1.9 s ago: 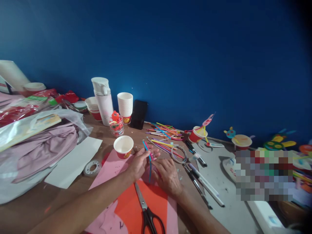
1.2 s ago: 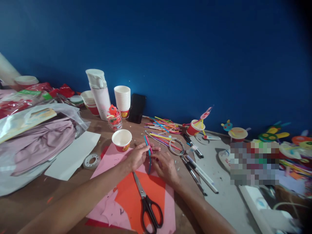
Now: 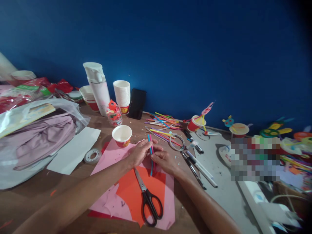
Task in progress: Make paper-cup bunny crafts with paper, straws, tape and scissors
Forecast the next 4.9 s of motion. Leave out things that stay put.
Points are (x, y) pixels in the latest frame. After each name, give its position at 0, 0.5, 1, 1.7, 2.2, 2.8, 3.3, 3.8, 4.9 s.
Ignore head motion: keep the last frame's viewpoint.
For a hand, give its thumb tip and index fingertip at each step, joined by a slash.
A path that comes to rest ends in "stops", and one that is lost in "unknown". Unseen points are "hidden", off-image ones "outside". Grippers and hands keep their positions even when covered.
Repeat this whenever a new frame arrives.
orange straw: hidden hidden hidden hidden (160, 138) (153, 145) (155, 155) (152, 150) (153, 153)
left hand: (154, 142)/(156, 142) (154, 143)/(155, 144) (149, 140)/(150, 141) (149, 140)/(149, 142) (148, 140)/(149, 140) (150, 141)/(153, 139) stops
right hand: (151, 156)/(159, 163) (151, 156)/(159, 164) (156, 148)/(155, 157) (165, 123)/(168, 122) (164, 140)/(162, 144) (158, 152)/(160, 160) (157, 153)/(158, 163) (155, 163)/(159, 164) (163, 149)/(164, 156)

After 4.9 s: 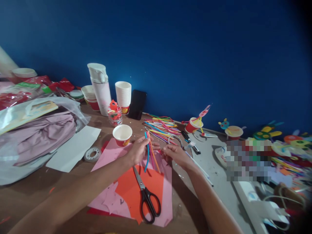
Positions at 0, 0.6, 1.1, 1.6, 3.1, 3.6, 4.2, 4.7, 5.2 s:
bundle of colored straws: (149, 150) (149, 152) (150, 153) (150, 154) (150, 153) (149, 172) (149, 183) (150, 184) (151, 187)
orange straw: (153, 151) (152, 151) (152, 152) (152, 154) (152, 154) (152, 176) (153, 188) (152, 189) (153, 192)
left hand: (151, 139)/(152, 139) (151, 141)/(152, 142) (152, 142)/(153, 143) (152, 142)/(154, 143) (155, 142)/(157, 144) (160, 159)/(161, 164) (159, 168)/(162, 175) (159, 168)/(161, 176) (161, 171)/(162, 177)
right hand: (162, 148)/(163, 155) (150, 161)/(145, 165) (149, 161)/(148, 168) (148, 162)/(148, 170) (152, 167)/(152, 171) (164, 153)/(159, 152) (158, 161)/(154, 162) (157, 162)/(153, 163) (156, 162)/(154, 165)

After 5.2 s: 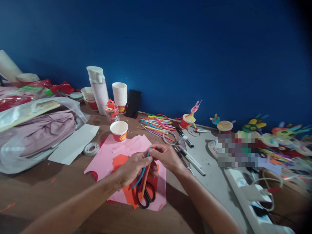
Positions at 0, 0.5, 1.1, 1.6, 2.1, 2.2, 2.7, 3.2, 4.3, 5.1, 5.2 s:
bundle of colored straws: (144, 172) (142, 173) (96, 149) (44, 170) (78, 165) (94, 160) (129, 151) (134, 154) (132, 157) stops
orange straw: (146, 175) (144, 175) (99, 153) (49, 172) (82, 168) (97, 163) (131, 154) (136, 158) stops
roll of clear tape: (91, 149) (91, 149) (89, 150) (87, 150) (112, 153) (122, 150) (143, 141) (145, 142) (144, 148) stops
left hand: (153, 157)/(155, 163) (152, 156)/(155, 162) (100, 138)/(102, 137) (43, 152)/(45, 150) (82, 147)/(85, 145) (99, 143)/(104, 144) (133, 137)/(134, 138) (137, 142)/(138, 143) (136, 145)/(138, 146) (139, 149)/(142, 150) (137, 148)/(142, 147)
right hand: (149, 150)/(147, 154) (148, 150)/(146, 153) (149, 147)/(146, 149) (85, 157)/(89, 152) (114, 156)/(112, 158) (127, 157)/(125, 157) (147, 146)/(144, 143) (149, 148)/(145, 145) (150, 150)/(146, 150) stops

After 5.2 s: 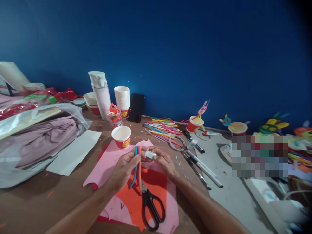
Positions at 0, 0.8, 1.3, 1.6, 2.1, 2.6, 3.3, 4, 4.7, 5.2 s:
bundle of colored straws: (137, 168) (136, 164) (138, 153) (136, 150) stops
orange straw: (140, 170) (138, 165) (144, 144) (139, 144) (142, 148) (140, 148) stops
roll of clear tape: (150, 155) (146, 157) (146, 159) (145, 157) (145, 161) (145, 161) (144, 161) (144, 162) stops
left hand: (142, 156)/(147, 154) (140, 151)/(142, 151) (142, 153)/(144, 151) (140, 150)/(144, 148) (142, 155)/(144, 153) (140, 154)/(142, 153) (139, 154)/(141, 155) (138, 152)/(141, 152) (139, 153)/(141, 154) (139, 154)/(141, 155)
right hand: (153, 157)/(150, 160) (151, 163)/(147, 163) (151, 164)/(141, 159) (151, 161)/(142, 159) (152, 164)/(142, 163) (150, 163)/(142, 163) (147, 166)/(142, 163) (152, 167)/(144, 163) (149, 164)/(146, 165) (149, 165)/(146, 167)

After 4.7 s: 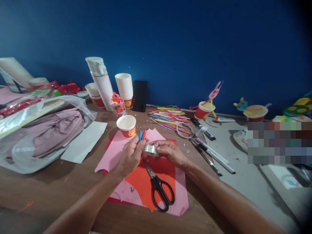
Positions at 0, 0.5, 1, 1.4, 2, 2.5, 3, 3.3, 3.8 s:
right hand: (156, 151)/(152, 152) (156, 152)/(153, 154) (158, 153)/(153, 154) (161, 156)/(155, 157) (159, 158)/(154, 157) (159, 160)/(153, 156) (159, 161)/(149, 153) (158, 153)/(153, 154) (160, 157)/(152, 157)

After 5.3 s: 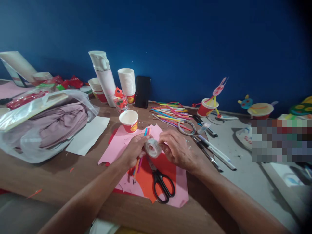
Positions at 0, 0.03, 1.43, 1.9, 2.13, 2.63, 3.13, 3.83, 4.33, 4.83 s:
bundle of colored straws: (140, 155) (140, 155) (139, 158) (140, 159) (140, 159) (143, 160) (147, 166) (147, 149) (150, 147) (146, 148)
orange straw: (138, 162) (138, 163) (138, 162) (139, 162) (139, 163) (141, 164) (145, 170) (150, 155) (152, 153) (147, 152)
roll of clear tape: (153, 148) (152, 148) (149, 144) (151, 147) (151, 146) (152, 146) (159, 151) (155, 155) (159, 154) (175, 146)
left hand: (152, 136)/(151, 142) (153, 137)/(152, 143) (150, 139)/(151, 143) (153, 141)/(153, 143) (153, 142)/(154, 142) (154, 139)/(150, 147) (159, 142)/(157, 153) (151, 135)/(153, 137) (152, 136)/(155, 137) (155, 135)/(157, 138)
right hand: (164, 144)/(159, 147) (164, 144)/(159, 147) (156, 143)/(152, 136) (157, 138)/(156, 141) (158, 137)/(155, 141) (159, 141)/(156, 143) (163, 137)/(159, 140) (157, 140)/(151, 141) (161, 135)/(158, 136) (165, 129)/(163, 130)

